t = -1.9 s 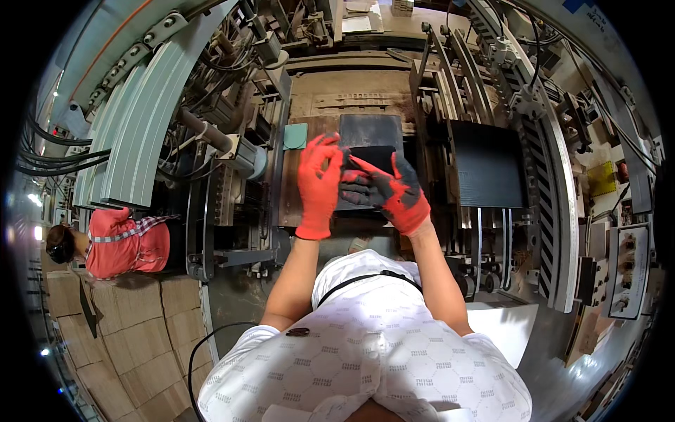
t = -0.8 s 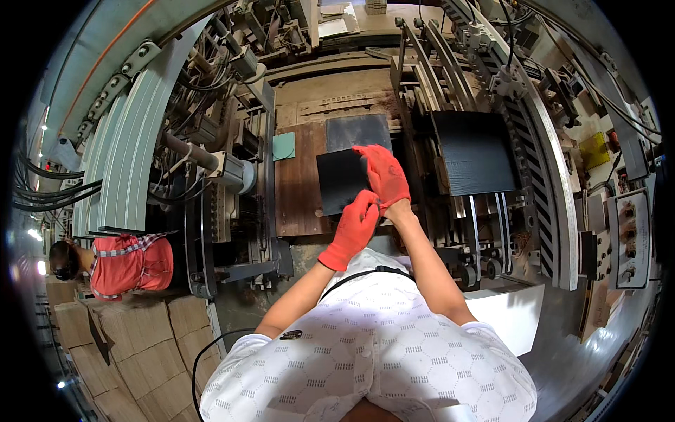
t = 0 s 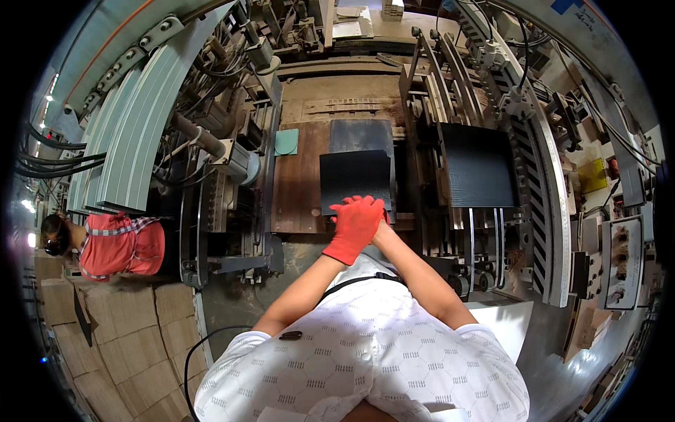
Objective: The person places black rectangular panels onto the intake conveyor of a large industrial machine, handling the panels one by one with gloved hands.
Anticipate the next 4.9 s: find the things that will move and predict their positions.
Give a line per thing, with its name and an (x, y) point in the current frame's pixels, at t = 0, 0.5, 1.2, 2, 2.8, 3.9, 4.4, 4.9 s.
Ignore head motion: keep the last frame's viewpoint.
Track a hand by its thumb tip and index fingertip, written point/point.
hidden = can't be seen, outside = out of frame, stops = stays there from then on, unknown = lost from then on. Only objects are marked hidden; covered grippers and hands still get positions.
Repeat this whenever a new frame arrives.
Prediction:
left hand: (375, 209)/(372, 206) (379, 225)/(382, 219) (376, 206)/(378, 203) (396, 229)/(396, 224) (398, 236)/(404, 220) (403, 263)/(411, 257) stops
right hand: (339, 218)/(336, 205) (322, 216)/(315, 202) (371, 181)/(391, 167) (380, 191)/(383, 178) (438, 209)/(445, 202) (459, 233)/(464, 234) stops

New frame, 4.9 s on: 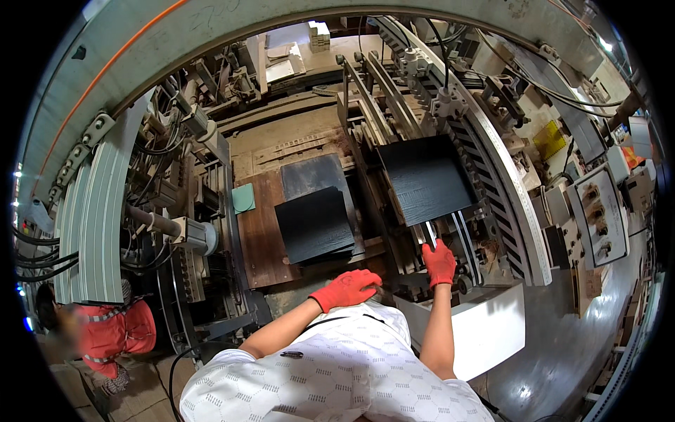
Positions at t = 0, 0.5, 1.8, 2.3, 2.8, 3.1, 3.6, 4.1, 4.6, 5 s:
black rectangular panel: (426, 178) (426, 178) (426, 178) (426, 178) (426, 178) (430, 179) (419, 173) (383, 194) (402, 220) (435, 260)
left hand: (373, 292)/(378, 284) (372, 291)/(378, 283) (372, 291)/(377, 283) (373, 288)/(378, 279) (391, 220)/(392, 217) (403, 209)/(399, 211) (395, 206)/(400, 184) (346, 197)/(357, 200) (360, 208)/(380, 211) (392, 246)/(404, 233)
right hand: (426, 245)/(434, 248) (426, 245)/(434, 247) (426, 245)/(434, 247) (426, 243)/(432, 246) (421, 242)/(430, 244) (420, 242)/(428, 245) (424, 238)/(429, 245) (418, 239)/(426, 241) (390, 294)/(409, 267) (412, 304)/(422, 295)

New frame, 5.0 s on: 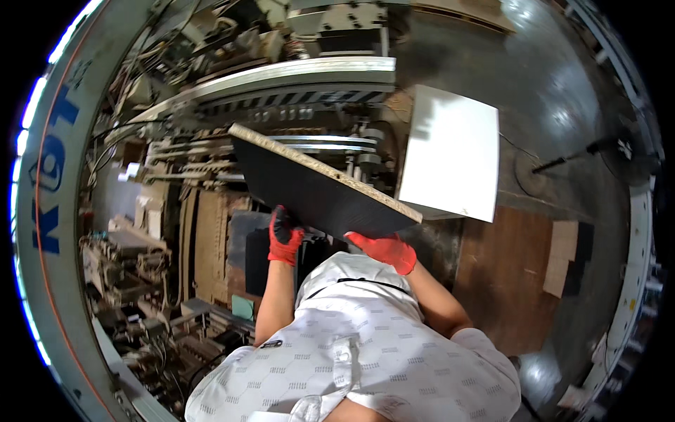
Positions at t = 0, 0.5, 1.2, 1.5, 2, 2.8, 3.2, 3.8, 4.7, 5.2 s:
black rectangular panel: (322, 190) (455, 185) (457, 167) (449, 165) stops
black rectangular panel: (258, 262) (258, 262) (258, 262) (258, 262) (258, 262) (258, 262) (258, 262) (258, 262) (255, 263) (265, 275)
left hand: (294, 225)/(290, 206) (354, 241)/(361, 230) (308, 234)/(309, 235) (318, 253)/(317, 252) (306, 299)/(306, 299) (343, 376)/(348, 368) (354, 382)/(359, 376) (343, 363)/(348, 362) (304, 291)/(272, 290) (285, 305)/(281, 305)
right hand: (347, 241)/(348, 222) (488, 208)/(491, 200) (459, 169)/(477, 167) (323, 188)/(326, 177) (329, 183)/(337, 173) (440, 297)/(441, 297) (451, 292)/(450, 291) (439, 276)/(435, 275) (293, 182)/(313, 173) (295, 185)/(315, 176)

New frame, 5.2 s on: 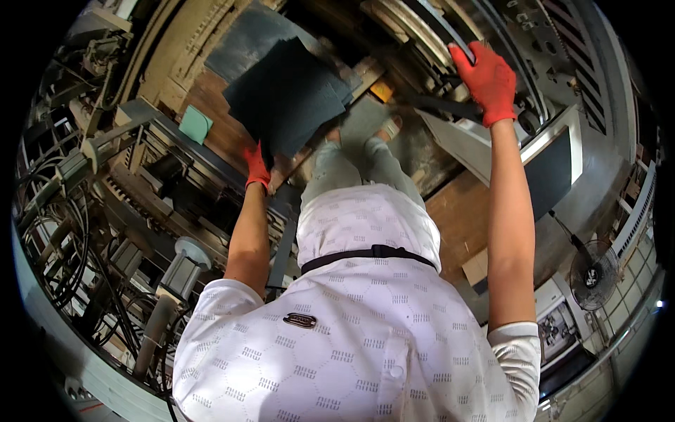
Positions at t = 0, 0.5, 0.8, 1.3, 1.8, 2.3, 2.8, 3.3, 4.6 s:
black rectangular panel: (283, 98) (290, 83) (379, 13) outside outside outside outside outside outside
black rectangular panel: hidden hidden (290, 93) (290, 93) (290, 93) (290, 93) (290, 93) (290, 91) (292, 137)
left hand: (268, 136)/(260, 133) (261, 135)/(266, 134) (324, 107)/(314, 79) (412, 25)/(405, 28) (439, 27)/(421, 26) (409, 14)/(413, 24) (332, 107)/(291, 100) (302, 136)/(276, 120) (292, 164)/(289, 158)
right hand: (457, 51)/(476, 63) (455, 47)/(467, 53) (502, 56)/(493, 57) (453, 19)/(456, 32) (454, 13)/(455, 27) (464, 12)/(462, 27) (490, 18)/(486, 35) (495, 20)/(493, 40) (439, 63)/(440, 55)

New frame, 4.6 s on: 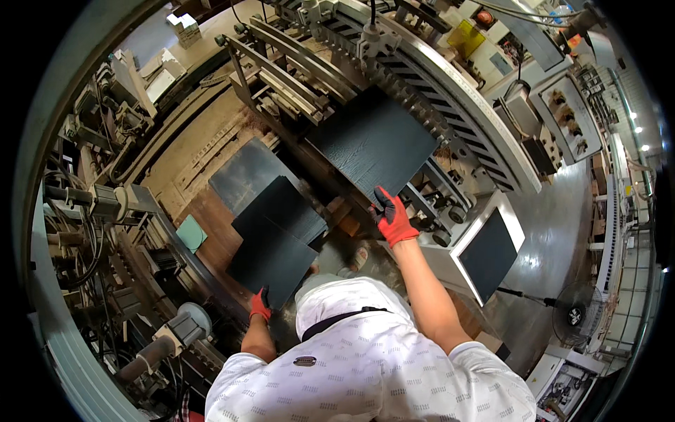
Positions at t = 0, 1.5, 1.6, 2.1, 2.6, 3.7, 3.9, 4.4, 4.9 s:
black rectangular panel: (373, 145) (478, 249) (481, 252) stops
black rectangular panel: (272, 264) (347, 166) (369, 168) (392, 134) (396, 126) (399, 132) (398, 132) (388, 130) (368, 128)
left hand: (269, 290)/(265, 286) (288, 216)/(280, 196) (304, 235)/(309, 201) (370, 183)/(363, 175) (365, 183)/(369, 179) (365, 168)/(364, 173) (370, 166)/(371, 173) (377, 143)/(359, 113) (388, 178)/(389, 156)
right hand: (380, 193)/(381, 187) (484, 287)/(489, 283) (490, 287)/(499, 284) (385, 168)/(390, 177) (387, 156)/(390, 171) (384, 156)/(387, 167) (385, 157)/(388, 169) (394, 155)/(398, 170) (401, 165)/(401, 174)

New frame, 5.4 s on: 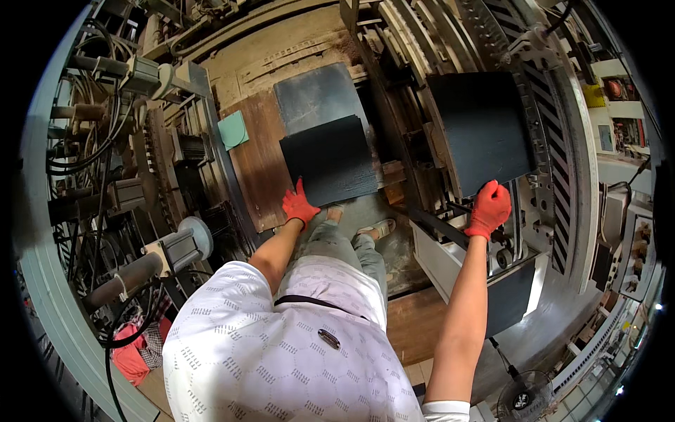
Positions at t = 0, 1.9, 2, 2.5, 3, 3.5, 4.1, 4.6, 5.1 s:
black rectangular panel: (482, 130) (488, 177) (488, 203) (497, 304) (485, 329) (500, 299) (495, 288) (498, 292) (502, 298)
black rectangular panel: (328, 161) (359, 140) (387, 134) (473, 125) (473, 114) (476, 117) (495, 138) (508, 162) (508, 162)
left hand: (317, 210)/(298, 178) (320, 176)/(317, 165) (346, 165)/(347, 158) (448, 142)/(445, 140) (446, 123)/(442, 124) (449, 121)/(442, 119) (468, 148)/(451, 120) (504, 269)/(509, 248) (463, 294)/(495, 262)
right hand: (493, 181)/(490, 194) (446, 256)/(468, 241) (462, 277)/(462, 268) (452, 354)/(453, 341) (442, 363)/(449, 363) (480, 336)/(489, 333) (475, 328)/(480, 332) (481, 322)/(486, 326) (461, 332)/(476, 327)

